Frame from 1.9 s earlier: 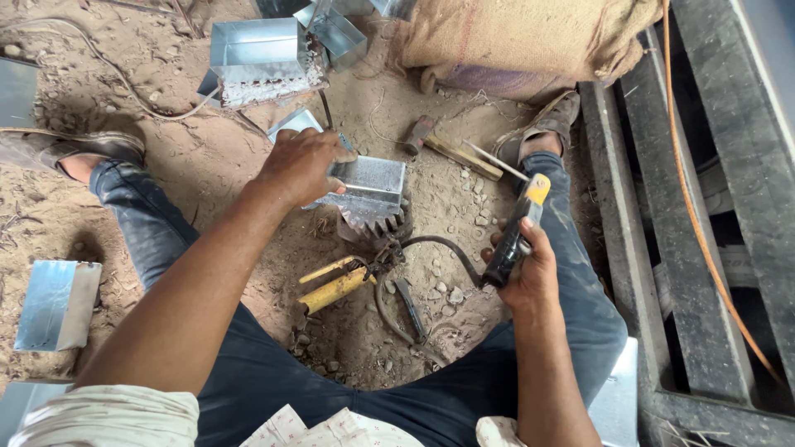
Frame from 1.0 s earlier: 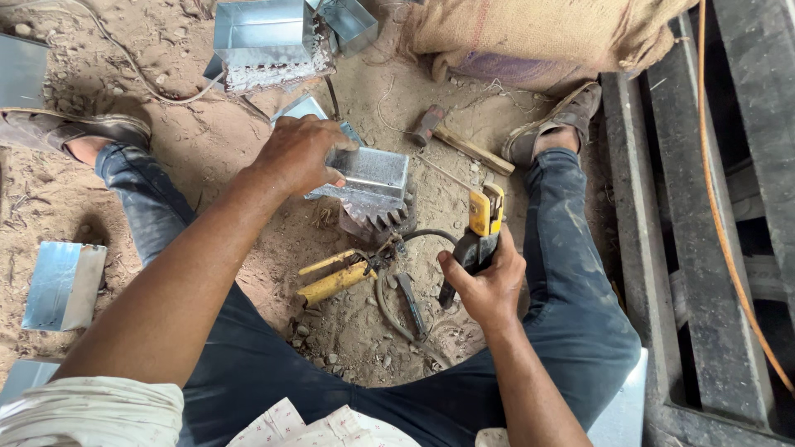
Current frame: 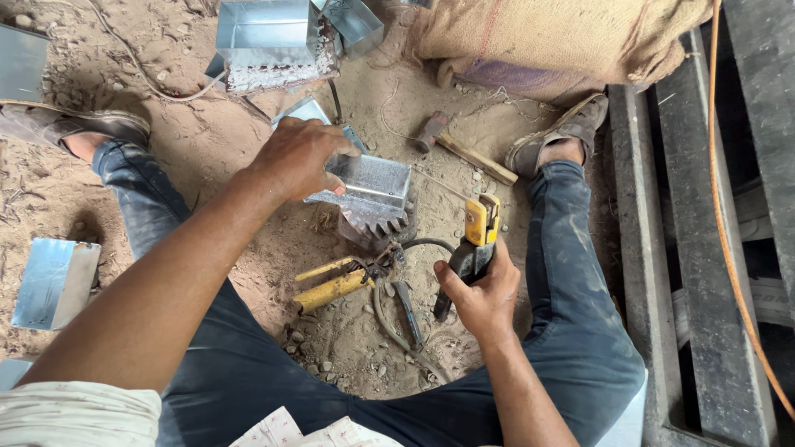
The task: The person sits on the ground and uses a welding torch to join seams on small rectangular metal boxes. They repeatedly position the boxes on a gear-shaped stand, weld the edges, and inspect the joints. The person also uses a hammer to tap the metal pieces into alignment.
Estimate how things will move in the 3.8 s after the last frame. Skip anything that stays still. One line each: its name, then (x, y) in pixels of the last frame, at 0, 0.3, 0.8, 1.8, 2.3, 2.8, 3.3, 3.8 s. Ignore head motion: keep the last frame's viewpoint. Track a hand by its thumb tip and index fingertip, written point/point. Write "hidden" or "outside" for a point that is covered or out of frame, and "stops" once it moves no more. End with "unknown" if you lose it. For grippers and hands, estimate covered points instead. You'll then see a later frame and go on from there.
right hand: (440, 261)/(464, 249) (440, 261)/(466, 249) (447, 269)/(469, 245) (438, 261)/(464, 251) (449, 260)/(475, 252) (440, 263)/(466, 251) (442, 268)/(463, 258) (453, 268)/(477, 261)

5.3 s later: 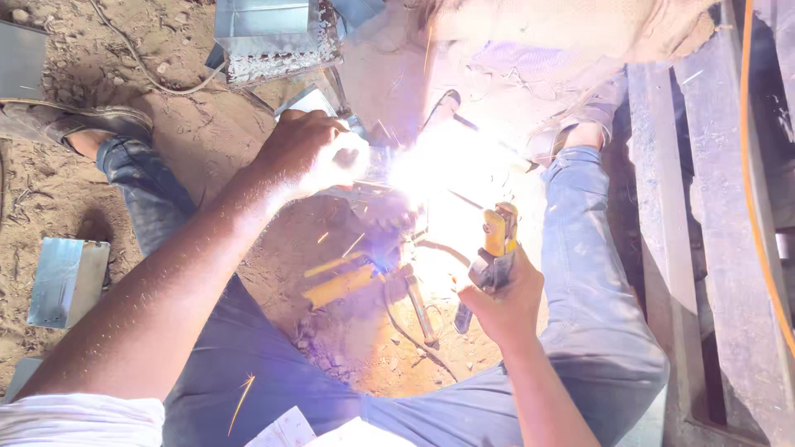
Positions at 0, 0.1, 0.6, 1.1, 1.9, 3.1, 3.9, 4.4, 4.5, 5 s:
yellow and black electrode holder with rod: (492, 260) (491, 260) (530, 260) (493, 276) (486, 276) (504, 278) (485, 278) (487, 281) (504, 276) (512, 272)
right hand: (464, 280)/(482, 253) (457, 277)/(481, 265) (491, 270)/(519, 264) (459, 287)/(481, 288) (449, 288)/(471, 281) (464, 288)/(490, 282) (447, 289)/(471, 286) (466, 288)/(485, 248) (464, 287)/(491, 280) (472, 277)/(498, 277)

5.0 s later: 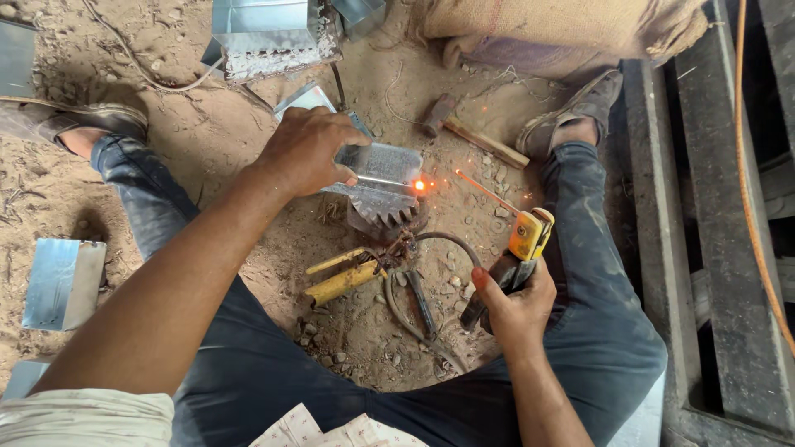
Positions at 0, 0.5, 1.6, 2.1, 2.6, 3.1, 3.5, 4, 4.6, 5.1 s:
rectangular galvanized metal box: (373, 170) (371, 175) (358, 173) (349, 178) (363, 188) (355, 168) (363, 173) (366, 173) (368, 177) (377, 177)
left hand: (352, 187)/(364, 145) (353, 193)/(366, 148) (357, 186)/(335, 155) (342, 176)/(334, 153) (355, 183)/(355, 184) (374, 177)/(371, 176) (385, 183)/(383, 182) (391, 207)/(397, 210) (396, 210)/(393, 173) (393, 203)/(391, 152)

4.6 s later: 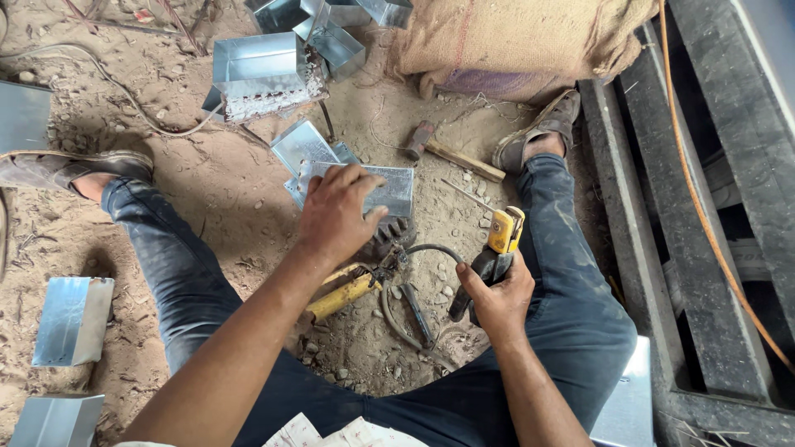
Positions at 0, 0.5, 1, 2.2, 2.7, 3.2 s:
left hand: (385, 217)/(380, 184) (382, 212)/(377, 166) (369, 206)/(371, 163) stops
right hand: (462, 264)/(484, 263) (454, 269)/(475, 267) (451, 276)/(472, 268) (452, 270)/(476, 265) (457, 276)/(475, 246) (457, 269)/(478, 268)

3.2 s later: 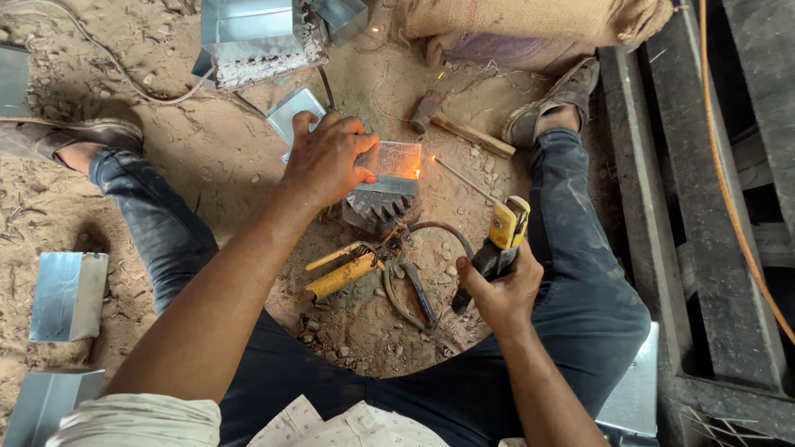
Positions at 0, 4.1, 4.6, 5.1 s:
rectangular galvanized metal box: (369, 165) (390, 173) stops
left hand: (371, 183)/(373, 143) (672, 244)/(728, 150) (630, 275)/(683, 185) (414, 220)/(417, 152)

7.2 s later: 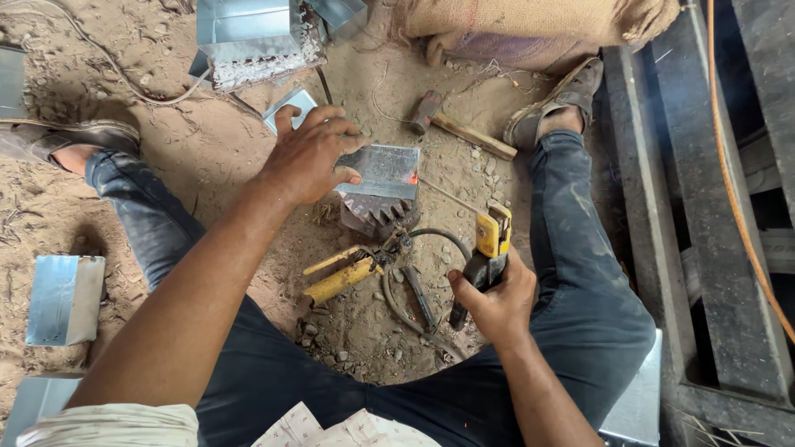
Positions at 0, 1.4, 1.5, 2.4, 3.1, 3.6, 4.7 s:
yellow and black electrode holder with rod: (486, 261) (497, 257) (498, 255) (489, 260) (487, 261) (485, 261) (507, 257)
right hand: (454, 271)/(478, 268) (463, 267)/(489, 264) (464, 267)/(489, 265) (458, 272)/(480, 265) (457, 275)/(479, 265) (455, 272)/(477, 264) (469, 267)/(493, 262)

